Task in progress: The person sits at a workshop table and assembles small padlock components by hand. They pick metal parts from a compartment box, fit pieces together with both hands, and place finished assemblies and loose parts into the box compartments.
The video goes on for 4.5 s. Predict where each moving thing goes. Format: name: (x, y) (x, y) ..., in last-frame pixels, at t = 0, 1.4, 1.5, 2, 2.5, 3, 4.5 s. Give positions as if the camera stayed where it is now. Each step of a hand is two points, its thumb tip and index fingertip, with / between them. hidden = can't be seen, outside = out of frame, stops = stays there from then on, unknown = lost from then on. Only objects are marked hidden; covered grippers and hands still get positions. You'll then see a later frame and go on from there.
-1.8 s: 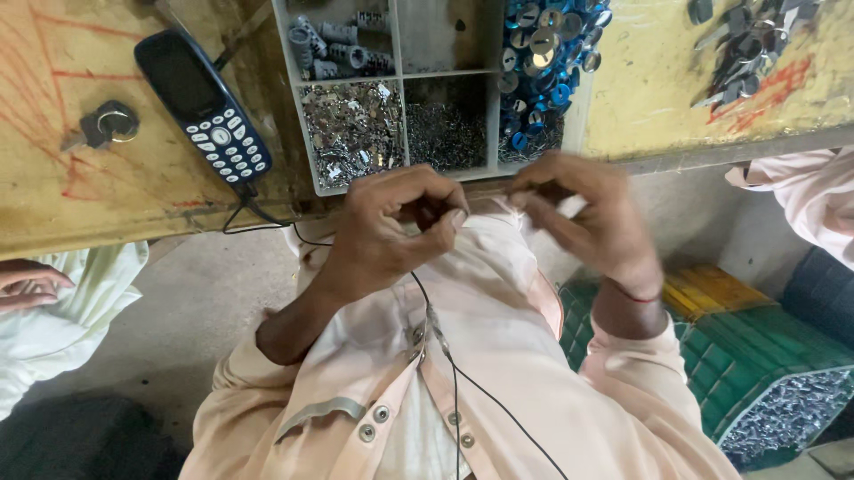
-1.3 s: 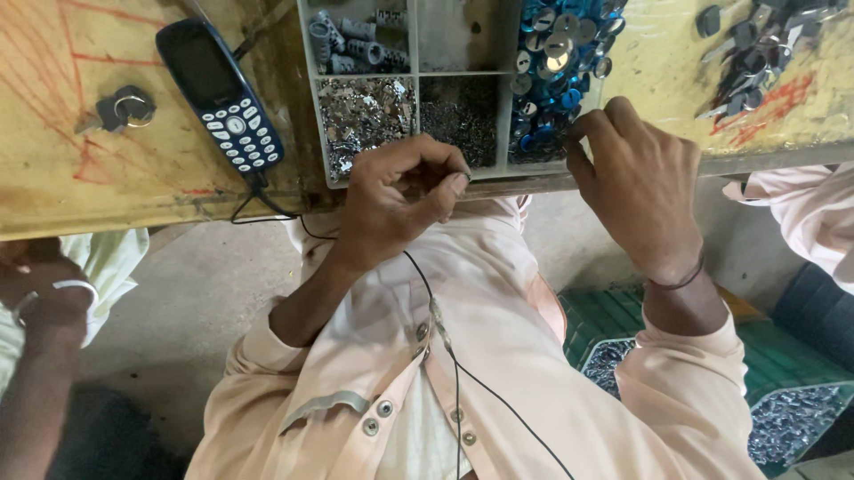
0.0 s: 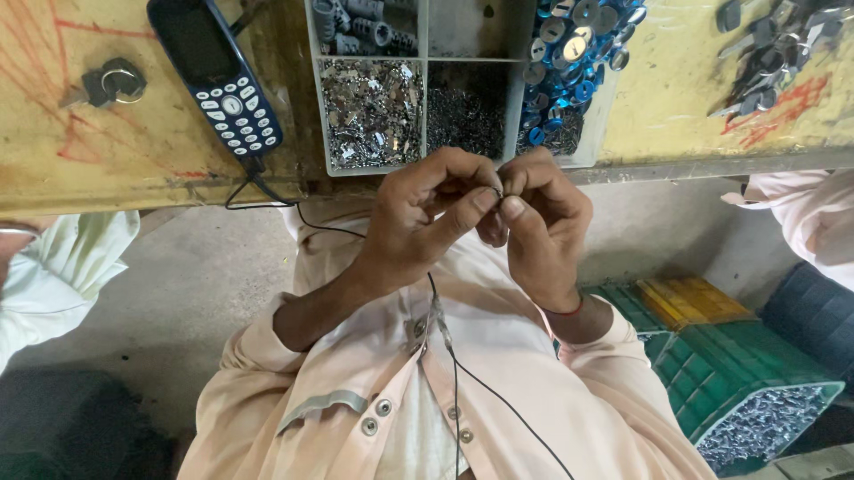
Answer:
small metal shutter plate: (499, 196) (478, 205) (477, 207) (474, 195) stops
left hand: (484, 199)/(491, 189) (467, 209)/(463, 207) (467, 210)/(463, 208) (463, 197)/(462, 193) stops
right hand: (510, 197)/(507, 200) (565, 138)/(581, 142) (573, 137)/(590, 139) (565, 138)/(578, 140) (611, 141)/(625, 140) (582, 148)/(582, 137) (654, 124)/(657, 113)

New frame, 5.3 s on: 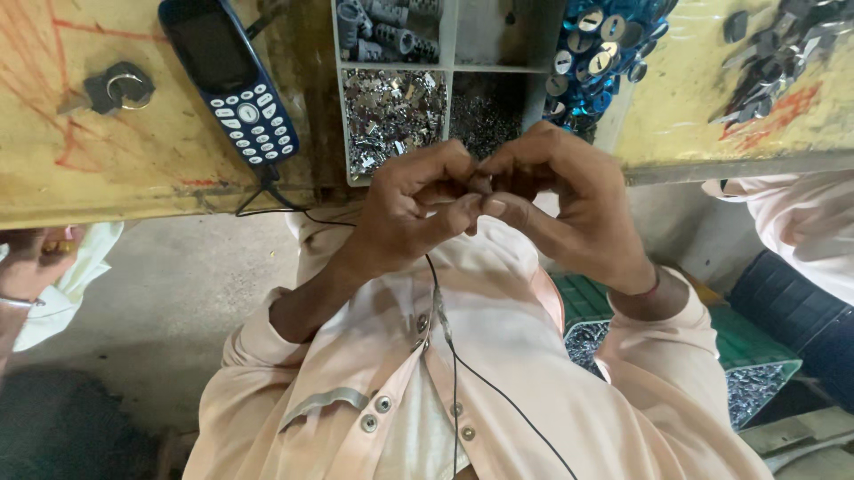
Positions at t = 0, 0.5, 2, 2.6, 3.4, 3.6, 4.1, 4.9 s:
small metal shutter plate: (480, 199) (470, 200) (458, 205) (499, 222) (486, 205) (468, 191) (487, 227) (447, 227)
left hand: (476, 207)/(479, 198) (460, 205)/(461, 198) (448, 208)/(447, 198) (485, 225)/(487, 217) (478, 210)/(478, 203) (464, 195)/(465, 192) (471, 228)/(474, 222) (439, 229)/(441, 223)
right hand: (494, 206)/(501, 170) (567, 47)/(565, 23) (675, 102)/(711, 67) (521, 224)/(523, 193) (533, 181)/(538, 169) (611, 178)/(623, 161) (498, 241)/(503, 208) (481, 160)/(488, 139)

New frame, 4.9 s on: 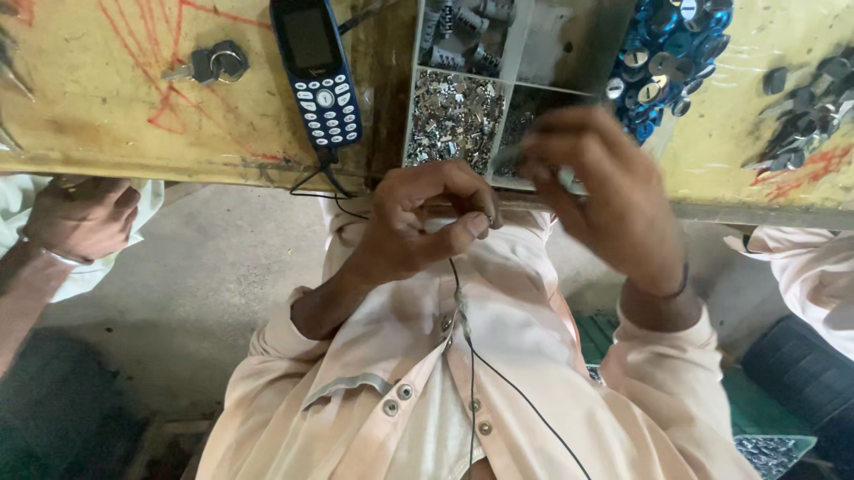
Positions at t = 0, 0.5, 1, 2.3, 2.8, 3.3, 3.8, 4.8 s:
small metal shutter plate: (490, 221) (516, 208) (524, 220) hidden hidden hidden hidden hidden
grey lock cylinder core: hidden (528, 210) (531, 220) (522, 185) (551, 209) (544, 227) (521, 206) (548, 210)
blue keyhole cap: hidden hidden hidden (654, 123) (554, 209) (555, 224) (534, 208) (559, 209)
left hand: (482, 222)/(484, 218) (510, 214)/(499, 212) (520, 220)/(503, 220) (515, 191)/(527, 179) (537, 226)/(535, 220) (529, 240)/(556, 213) (521, 208)/(544, 191) (545, 219)/(558, 191)
right hand: (528, 164)/(541, 142) (542, 204)/(539, 190) (542, 215)/(540, 206) (647, 123)/(664, 110) (568, 211)/(569, 204) (543, 230)/(554, 198) (796, 86)/(799, 77) (582, 207)/(581, 170)

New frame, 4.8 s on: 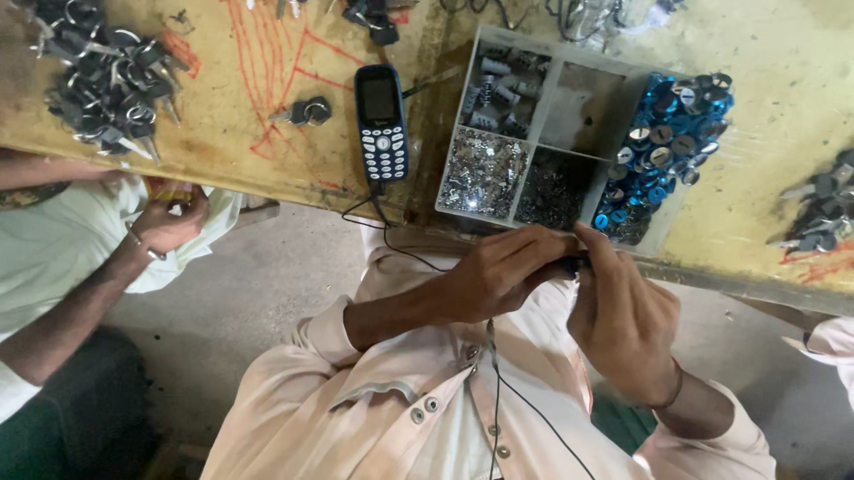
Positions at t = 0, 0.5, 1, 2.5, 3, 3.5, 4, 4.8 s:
small metal shutter plate: hidden hidden hidden (553, 243) (537, 240) (542, 240) (558, 260) (547, 267)
left hand: (558, 275)/(569, 248) (496, 242)/(509, 208) (476, 192)/(473, 190) (536, 245)/(547, 234) (530, 242)/(533, 234) (533, 241)/(536, 231) (545, 257)/(549, 248) (535, 265)/(541, 257)
right hand: (593, 266)/(590, 231) (658, 219)/(636, 149) (543, 220)/(557, 212) (560, 245)/(558, 238) (622, 244)/(632, 245) (642, 241)/(646, 245) (580, 268)/(595, 261) (550, 271)/(562, 263)

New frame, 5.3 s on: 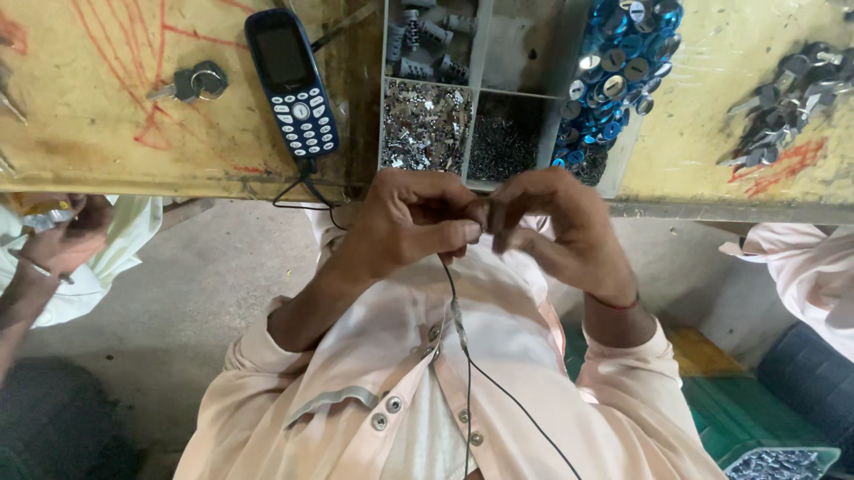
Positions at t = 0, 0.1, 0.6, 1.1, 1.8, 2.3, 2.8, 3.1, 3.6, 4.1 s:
small metal shutter plate: (480, 225) (472, 213) (480, 191) (465, 200) (478, 198) hidden hidden hidden hidden hidden
grey lock cylinder core: hidden hidden (440, 35) (490, 176) (489, 195) (487, 214) (481, 188) (493, 180) (511, 205) (502, 213)
blue keyhole cap: hidden hidden hidden hidden hidden hidden (605, 138) (633, 150) (525, 207) (512, 212)
left hand: (470, 229)/(476, 219) (462, 212)/(467, 204) (464, 194)/(470, 184) (452, 202)/(460, 193) (471, 202)/(461, 199) (491, 224)/(491, 197) (482, 192)/(485, 181) (482, 195)/(489, 188) (497, 226)/(503, 210) (491, 236)/(512, 212)
right hand: (502, 217)/(505, 196) (500, 152)/(503, 141) (440, 48)/(448, 22) (489, 181)/(487, 141) (505, 186)/(491, 174) (501, 221)/(512, 189) (599, 147)/(625, 148) (624, 157)/(656, 152) (542, 216)/(530, 197) (520, 223)/(524, 197)

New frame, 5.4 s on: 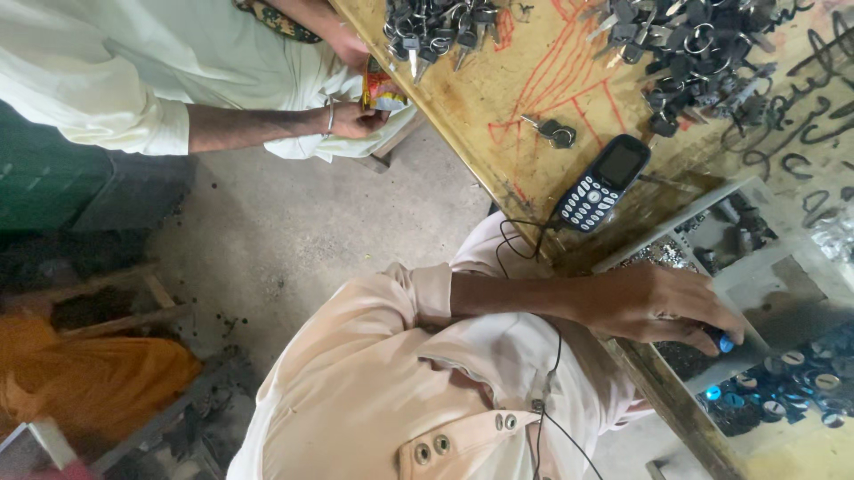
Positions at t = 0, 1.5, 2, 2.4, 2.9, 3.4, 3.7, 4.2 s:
grey lock cylinder core: (714, 336) hidden (845, 457) stops
small metal shutter plate: hidden hidden hidden hidden (681, 308) (710, 346) (707, 349) (725, 362)
left hand: (704, 355)/(743, 337) (674, 305)/(676, 289) (643, 285)/(659, 271) (653, 297)/(660, 289) (669, 317)/(680, 306) (694, 348)/(710, 337) (686, 348)/(703, 339) (703, 363)/(724, 355)
right hand: (826, 434)/(838, 429) (754, 391)/(781, 383) (676, 341)/(689, 334) (683, 342)/(696, 344) (677, 341)/(694, 341) (689, 347)/(707, 347) (728, 360)/(739, 358) (731, 367)/(738, 366)

